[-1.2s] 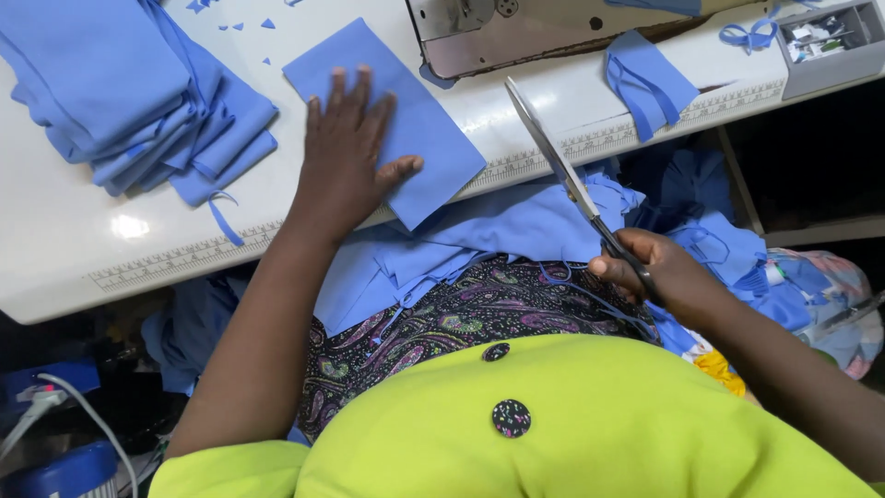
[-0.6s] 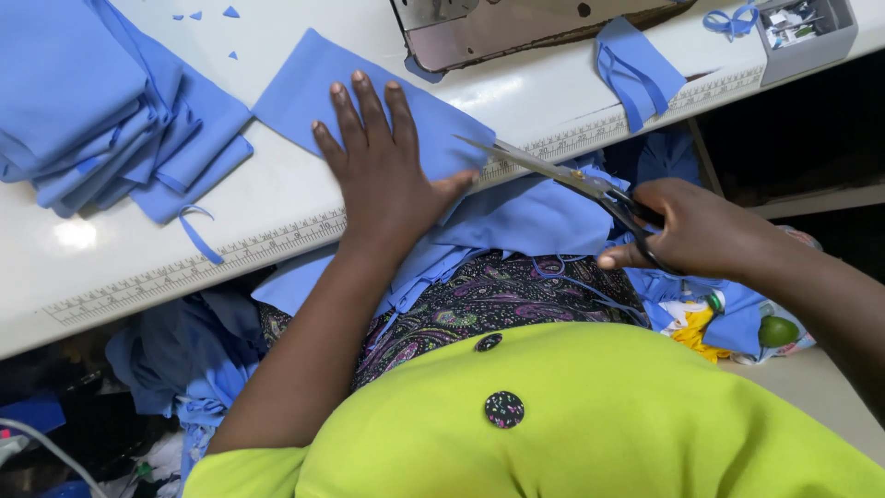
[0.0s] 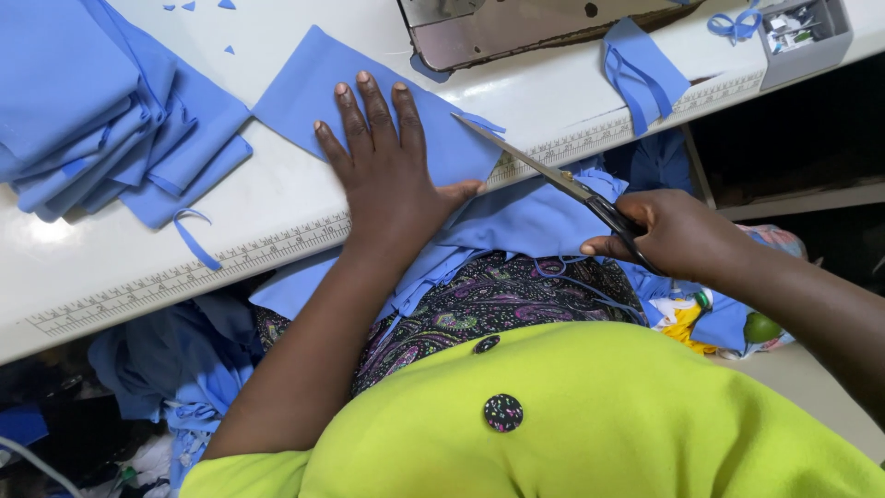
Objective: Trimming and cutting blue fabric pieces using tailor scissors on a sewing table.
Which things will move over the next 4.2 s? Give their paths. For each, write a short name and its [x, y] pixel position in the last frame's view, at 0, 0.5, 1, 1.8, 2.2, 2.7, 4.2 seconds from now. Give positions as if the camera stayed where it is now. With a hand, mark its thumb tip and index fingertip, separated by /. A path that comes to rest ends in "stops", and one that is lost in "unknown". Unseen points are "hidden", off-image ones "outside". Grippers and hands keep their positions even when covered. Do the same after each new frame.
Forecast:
black-handled tailor scissors: [581, 192] [540, 160] [513, 151] [491, 136] [454, 119] [460, 131] [639, 188]
small folded blue fabric piece: [383, 126] [399, 134] [399, 142] [398, 146] [388, 139] [392, 139] [460, 186]
left hand: [479, 180]/[397, 85] [431, 152]/[330, 71] [436, 162]/[336, 80] [433, 160]/[343, 93] [431, 158]/[336, 78] [430, 161]/[336, 77] [439, 135]/[423, 120]
right hand: [586, 251]/[648, 238] [550, 228]/[608, 207] [521, 226]/[571, 198] [508, 213]/[564, 182] [471, 185]/[526, 167] [480, 188]/[539, 169] [620, 259]/[655, 229]

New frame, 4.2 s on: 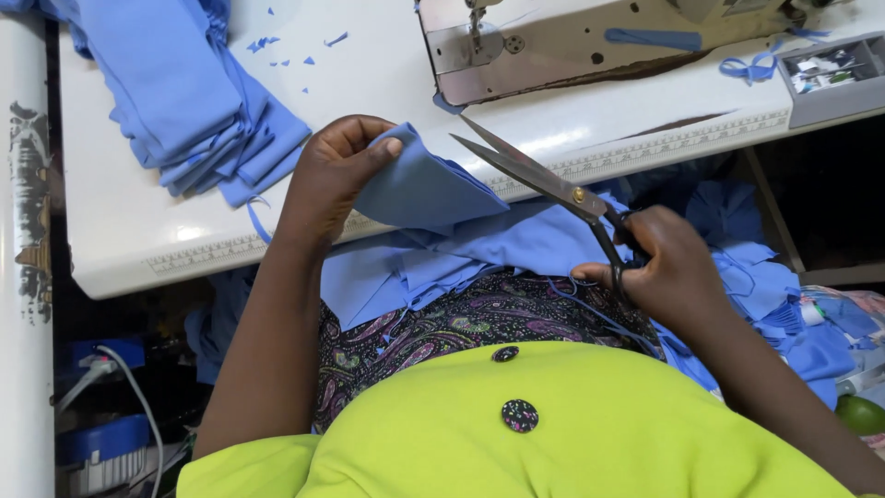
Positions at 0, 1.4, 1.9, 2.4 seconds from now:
black-handled tailor scissors: [581, 201] [590, 194] [648, 135] [657, 139]
large ragged blue fabric offcut: [484, 246] [484, 246] [484, 246] [502, 239]
left hand: [401, 145]/[397, 137] [231, 97]/[205, 69] [397, 272]/[388, 273] [463, 264]/[469, 228]
right hand: [583, 271]/[621, 248] [582, 255]/[609, 263] [646, 132]/[667, 133] [567, 259]/[565, 252]

